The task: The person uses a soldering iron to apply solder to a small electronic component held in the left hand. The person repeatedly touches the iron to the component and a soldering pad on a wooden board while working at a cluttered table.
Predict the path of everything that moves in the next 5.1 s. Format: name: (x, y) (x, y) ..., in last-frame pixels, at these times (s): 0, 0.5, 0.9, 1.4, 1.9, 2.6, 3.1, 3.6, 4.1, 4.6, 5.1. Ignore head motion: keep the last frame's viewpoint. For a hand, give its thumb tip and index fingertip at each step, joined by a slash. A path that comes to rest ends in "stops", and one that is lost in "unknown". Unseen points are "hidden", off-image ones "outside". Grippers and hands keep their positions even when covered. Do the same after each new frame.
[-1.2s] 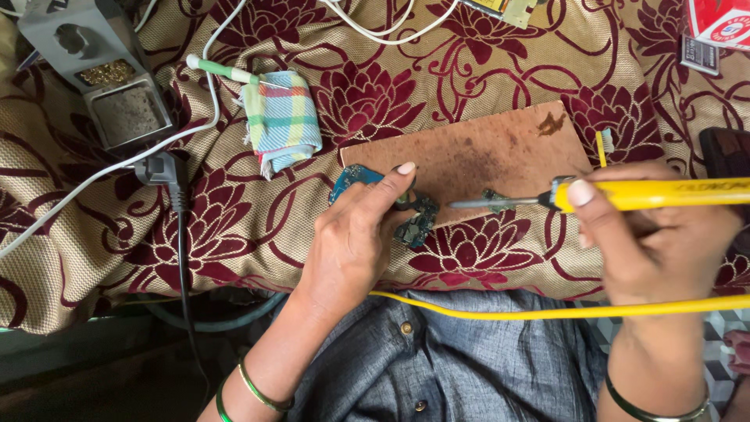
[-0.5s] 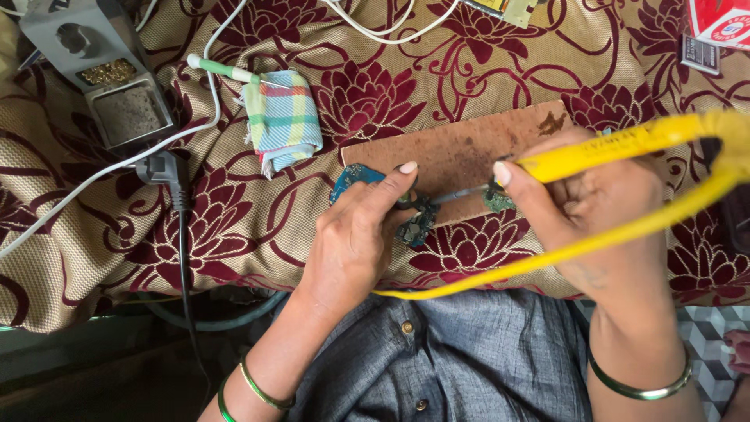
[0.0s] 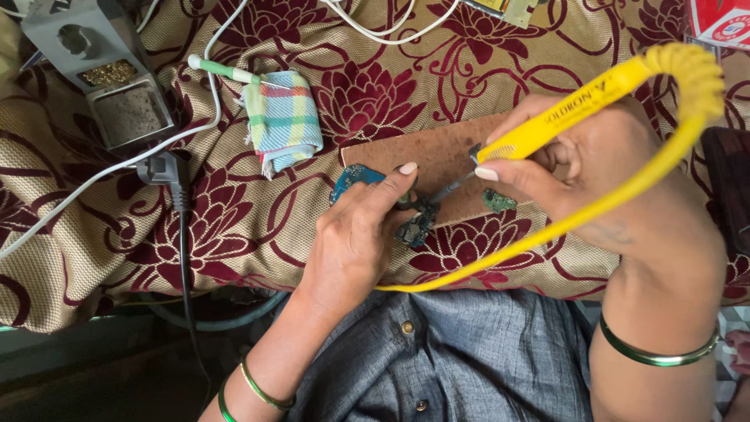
yellow soldering iron: (545, 127) (550, 132) (592, 165) (572, 166) (559, 165) (527, 154) (498, 156) (538, 183) (594, 227) (571, 206) (527, 152)
right hand: (489, 174)/(498, 159) (480, 162)/(512, 169) (538, 152)/(548, 166) (519, 165)/(530, 175) (501, 162)/(514, 174) (464, 171)/(488, 186) (440, 179)/(471, 181) (473, 188)/(492, 195) (532, 203)/(548, 218) (503, 194)/(520, 208) (465, 187)/(483, 188)

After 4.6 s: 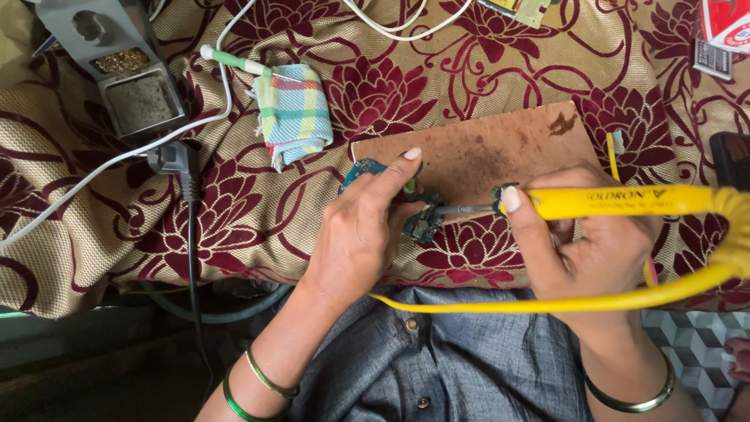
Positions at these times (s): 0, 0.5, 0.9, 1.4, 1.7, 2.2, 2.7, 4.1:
yellow soldering iron: (580, 203) (539, 149) (521, 155) (565, 169) (595, 197) (588, 207) (562, 214) (604, 233)
right hand: (513, 190)/(529, 204) (476, 183)/(493, 184) (460, 174)/(503, 189) (493, 175)/(525, 195) (534, 189)/(546, 202) (523, 196)/(535, 206) (491, 222)/(509, 205) (542, 225)/(546, 215)

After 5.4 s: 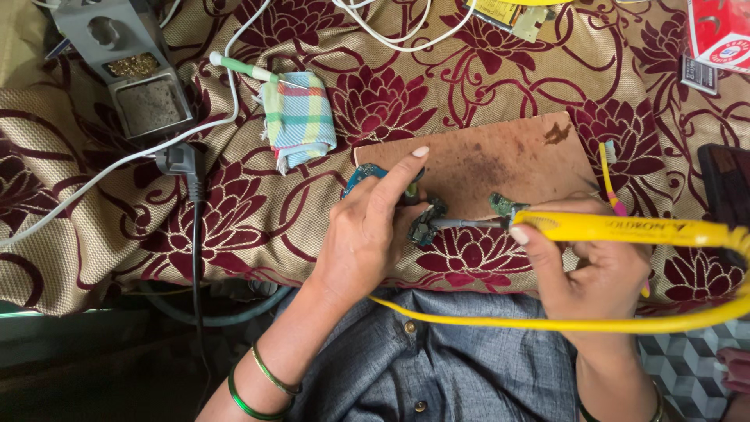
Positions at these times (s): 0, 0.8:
yellow soldering iron: (586, 227) (701, 158)
left hand: (423, 207)/(418, 151) (431, 197)/(423, 132)
right hand: (524, 226)/(533, 214) (692, 157)/(685, 156)

